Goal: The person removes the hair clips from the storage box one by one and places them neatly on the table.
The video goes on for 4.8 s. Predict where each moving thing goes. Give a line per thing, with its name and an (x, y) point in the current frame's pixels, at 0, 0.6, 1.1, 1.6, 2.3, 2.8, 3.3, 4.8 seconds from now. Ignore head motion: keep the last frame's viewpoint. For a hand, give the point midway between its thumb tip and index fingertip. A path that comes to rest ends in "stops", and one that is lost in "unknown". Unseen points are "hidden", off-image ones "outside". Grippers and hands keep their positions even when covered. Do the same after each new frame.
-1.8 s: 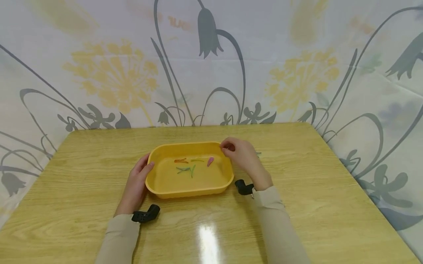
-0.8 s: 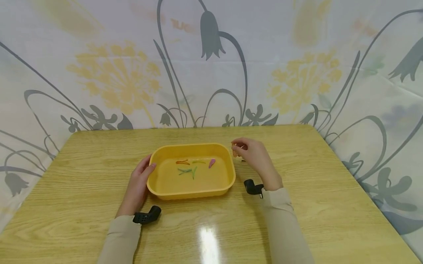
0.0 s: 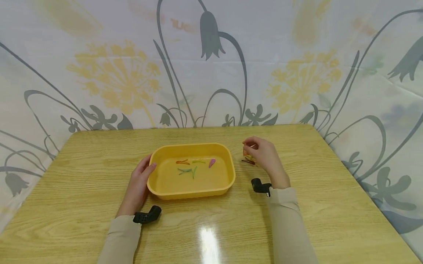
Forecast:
orange hair clip: (245, 153) (248, 153) (250, 155) (257, 155) (261, 158) (263, 159) stops
right hand: (245, 144) (249, 145) (252, 147) (257, 148) (263, 149) (265, 152) (265, 154) (260, 144)

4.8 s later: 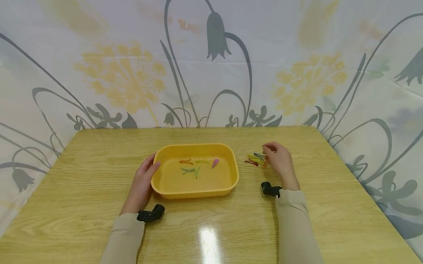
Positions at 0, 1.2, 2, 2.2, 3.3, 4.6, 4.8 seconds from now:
right hand: (264, 146) (235, 145) (210, 150) (204, 154) (196, 167) (204, 179) (203, 177)

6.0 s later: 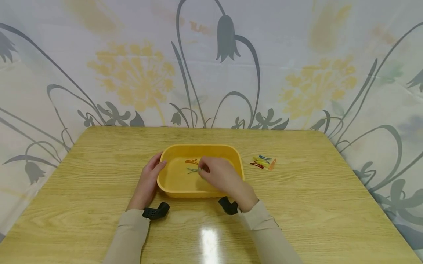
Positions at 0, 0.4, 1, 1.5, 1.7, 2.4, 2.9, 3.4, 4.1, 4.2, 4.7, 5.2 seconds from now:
green hair clip: (204, 177) (207, 178) (213, 172) (221, 166) (224, 165) (232, 160) (238, 159) (240, 156) (247, 158) (248, 159) (253, 158) (257, 158)
right hand: (201, 172) (202, 170) (208, 164) (217, 159) (221, 158) (230, 154) (236, 153) (239, 150) (246, 151) (247, 151) (254, 151) (259, 151)

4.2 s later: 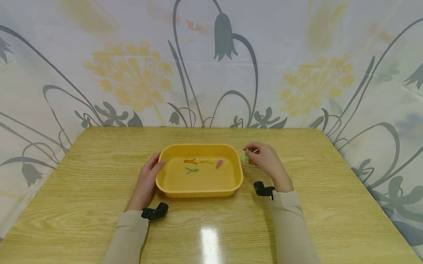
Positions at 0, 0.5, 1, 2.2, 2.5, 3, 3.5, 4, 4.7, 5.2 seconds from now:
green hair clip: (247, 158) (252, 157) (256, 157) (268, 155) (270, 155) (272, 156) (277, 158) (277, 163) stops
right hand: (246, 151) (252, 150) (257, 150) (270, 148) (272, 148) (275, 149) (280, 150) (279, 156) (278, 158) (278, 151)

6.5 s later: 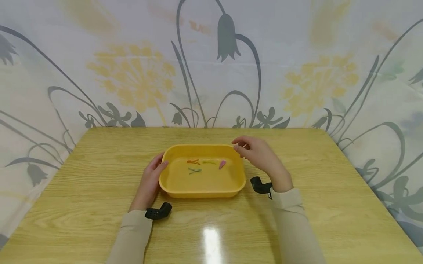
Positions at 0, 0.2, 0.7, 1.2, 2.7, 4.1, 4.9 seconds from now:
light blue hair clip: (194, 171) (194, 171) (194, 171) (194, 171) (194, 164) (202, 160) (211, 159)
right hand: (234, 145) (227, 146) (209, 151) (200, 160) (201, 168) (206, 164) (216, 163)

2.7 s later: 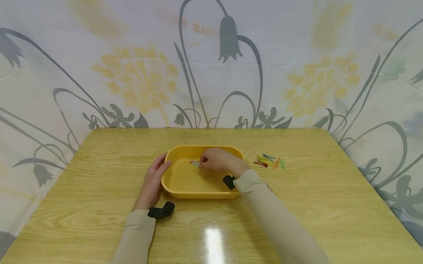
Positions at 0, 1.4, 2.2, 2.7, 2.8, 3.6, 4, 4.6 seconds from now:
light blue hair clip: (196, 164) (205, 160) (213, 159) (226, 150) (229, 149) (240, 147) (244, 147) (247, 149)
right hand: (204, 167) (209, 164) (219, 163) (231, 154) (233, 152) (244, 150) (248, 151) (252, 152)

